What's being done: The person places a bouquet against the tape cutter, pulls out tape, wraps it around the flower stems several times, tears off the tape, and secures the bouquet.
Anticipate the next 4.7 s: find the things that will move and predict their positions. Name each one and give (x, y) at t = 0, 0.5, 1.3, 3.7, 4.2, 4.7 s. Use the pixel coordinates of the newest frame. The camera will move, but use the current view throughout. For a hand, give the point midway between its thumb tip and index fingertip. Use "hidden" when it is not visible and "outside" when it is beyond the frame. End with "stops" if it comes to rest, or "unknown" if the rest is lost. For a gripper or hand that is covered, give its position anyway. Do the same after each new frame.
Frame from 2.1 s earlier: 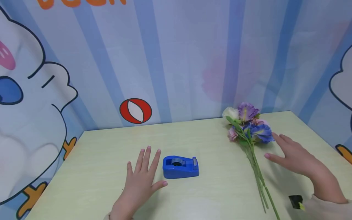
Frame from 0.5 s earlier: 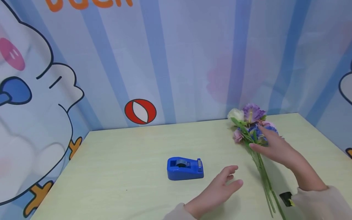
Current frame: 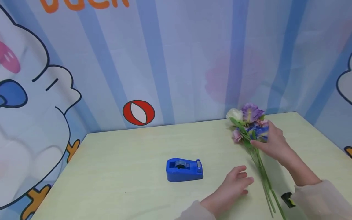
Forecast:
artificial flower bouquet: (254, 143) (254, 143) (254, 143) (251, 144) (245, 145) (236, 145)
left hand: (244, 167) (252, 169) (257, 174) (260, 179) (254, 176) (249, 176)
right hand: (253, 128) (257, 140) (251, 151) (242, 153) (237, 154) (228, 151)

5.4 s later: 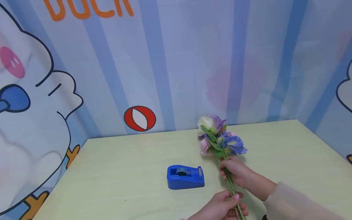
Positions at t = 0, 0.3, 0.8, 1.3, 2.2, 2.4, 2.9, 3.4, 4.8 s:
artificial flower bouquet: (223, 153) (219, 154) (215, 153) stops
left hand: (236, 190) (230, 191) (220, 186) (218, 183) (214, 179) (213, 179) (210, 180) (188, 163) unknown
right hand: (215, 160) (211, 161) (208, 161) (208, 163) (213, 165) (216, 166) (220, 163) (220, 157) (210, 155)

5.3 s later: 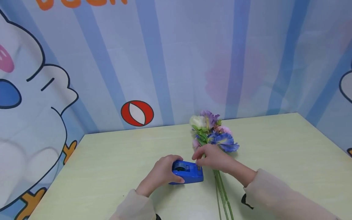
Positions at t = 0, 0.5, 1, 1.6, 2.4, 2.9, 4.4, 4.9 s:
right hand: (193, 158) (189, 163) stops

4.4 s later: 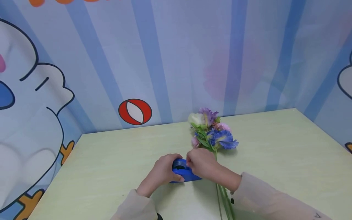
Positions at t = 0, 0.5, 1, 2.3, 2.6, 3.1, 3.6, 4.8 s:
strip of clear tape: (186, 164) (187, 164) (187, 165) (194, 164) (196, 164) (199, 163) (205, 164) (209, 164)
right hand: (186, 161) (187, 161) (189, 162) (199, 160) (201, 159) (204, 158) (212, 157) (215, 159)

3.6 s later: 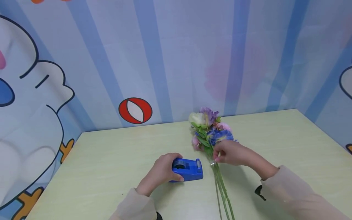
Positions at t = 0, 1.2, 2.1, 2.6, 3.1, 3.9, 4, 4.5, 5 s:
left hand: (183, 164) (183, 163) (183, 163) (183, 163) (183, 164) (184, 163) (184, 162) (189, 161) (193, 161)
right hand: (212, 157) (215, 159) (216, 163) (216, 162) (216, 161) (217, 158) stops

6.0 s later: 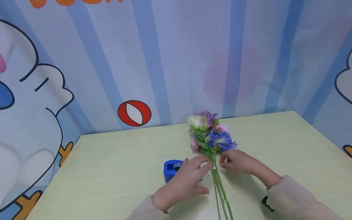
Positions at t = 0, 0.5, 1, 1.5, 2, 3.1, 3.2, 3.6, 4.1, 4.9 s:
left hand: (209, 173) (220, 189) (217, 188) (213, 179) (211, 178) (217, 177) (216, 178) (220, 176) stops

